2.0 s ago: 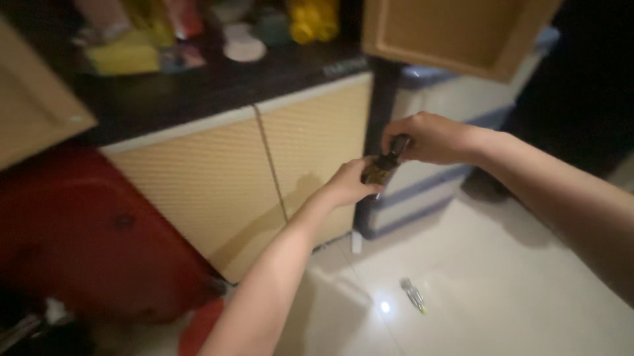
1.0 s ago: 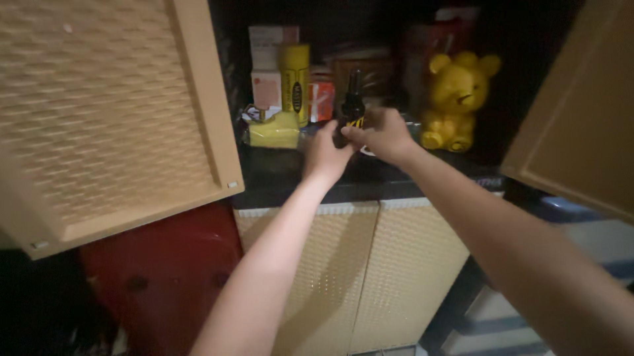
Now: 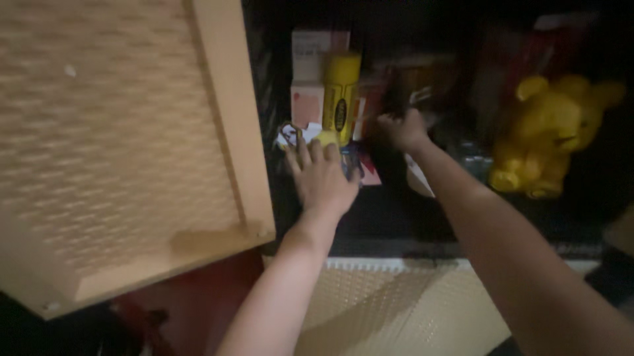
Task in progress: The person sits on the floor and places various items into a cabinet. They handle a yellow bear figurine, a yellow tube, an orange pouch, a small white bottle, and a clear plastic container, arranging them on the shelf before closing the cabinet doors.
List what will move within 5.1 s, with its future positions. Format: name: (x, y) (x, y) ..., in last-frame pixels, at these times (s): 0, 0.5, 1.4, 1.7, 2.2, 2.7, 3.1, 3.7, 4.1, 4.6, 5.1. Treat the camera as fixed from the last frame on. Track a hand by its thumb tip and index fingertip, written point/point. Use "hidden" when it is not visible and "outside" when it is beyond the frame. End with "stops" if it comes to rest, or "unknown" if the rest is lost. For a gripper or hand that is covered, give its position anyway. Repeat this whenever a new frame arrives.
dark spray bottle with yellow lettering: (394, 104) (371, 103) stops
left hand: (355, 166)/(330, 145) (356, 181)/(352, 159) (363, 166)/(338, 129) (368, 162)/(343, 123) (452, 133)/(417, 105) outside/(596, 203) outside outside outside outside outside
right hand: (381, 120)/(389, 114) (356, 133)/(363, 124) (376, 106)/(401, 99) (423, 92)/(427, 100) (509, 121)/(476, 107) outside/(620, 210) outside outside outside outside outside

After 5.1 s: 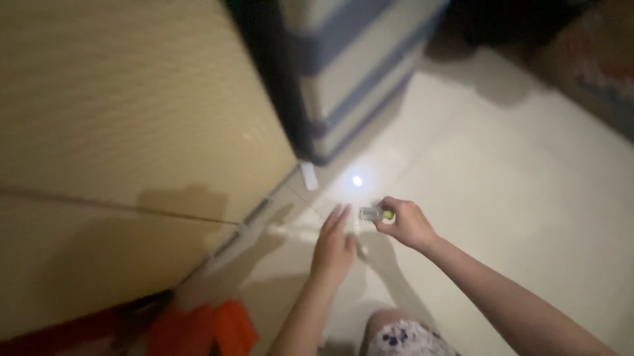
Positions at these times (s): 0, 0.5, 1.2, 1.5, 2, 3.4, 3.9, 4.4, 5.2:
small clear bottle with green cap: (374, 214) (248, 190) hidden outside outside outside stops
left hand: (354, 238)/(348, 206) (261, 204)/(243, 174) unknown
right hand: (376, 221)/(379, 208) (252, 206)/(245, 168) unknown

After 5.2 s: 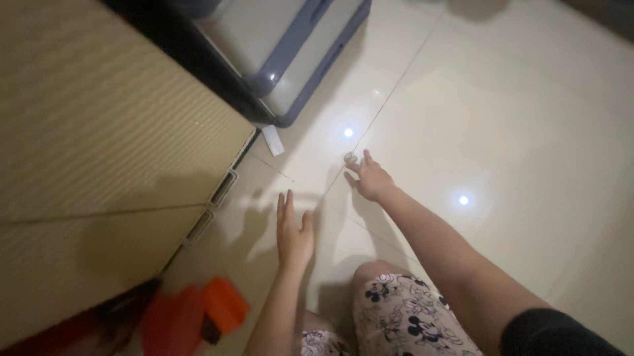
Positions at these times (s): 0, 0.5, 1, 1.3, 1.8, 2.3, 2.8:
tiny round whitish jar: (350, 158) (354, 162) (315, 199) (163, 216) hidden hidden hidden
left hand: (308, 211)/(287, 190) (301, 212)/(287, 190) (270, 209)/(256, 188) (54, 258)/(21, 227) unknown
right hand: (350, 178)/(347, 164) (350, 179)/(352, 165) (310, 211)/(309, 194) (145, 254)/(132, 208) unknown

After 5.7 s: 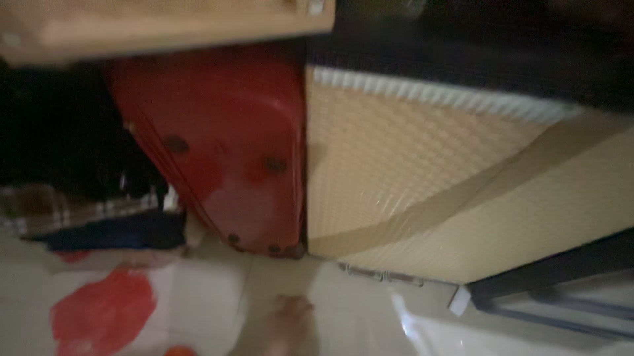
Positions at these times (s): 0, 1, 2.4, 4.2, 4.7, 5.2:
left hand: (340, 320)/(342, 303) outside outside unknown

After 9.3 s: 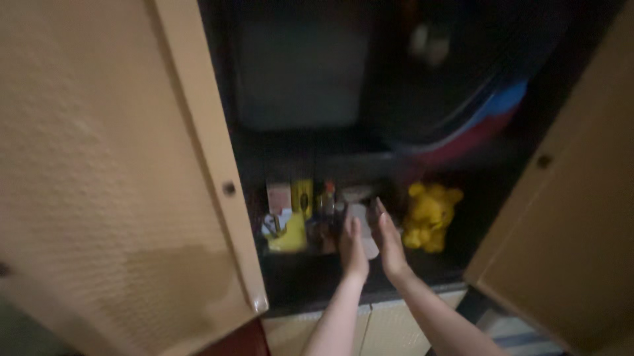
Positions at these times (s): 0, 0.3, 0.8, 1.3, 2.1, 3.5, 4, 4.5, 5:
clear plastic lidded container: hidden hidden outside outside outside outside outside outside (506, 190)
left hand: (355, 218)/(351, 208) (341, 193)/(340, 189) (382, 196)/(376, 188) (586, 169)/(486, 140) unknown
right hand: (386, 214)/(380, 199) (415, 179)/(386, 188) (507, 156)/(444, 157) outside unknown

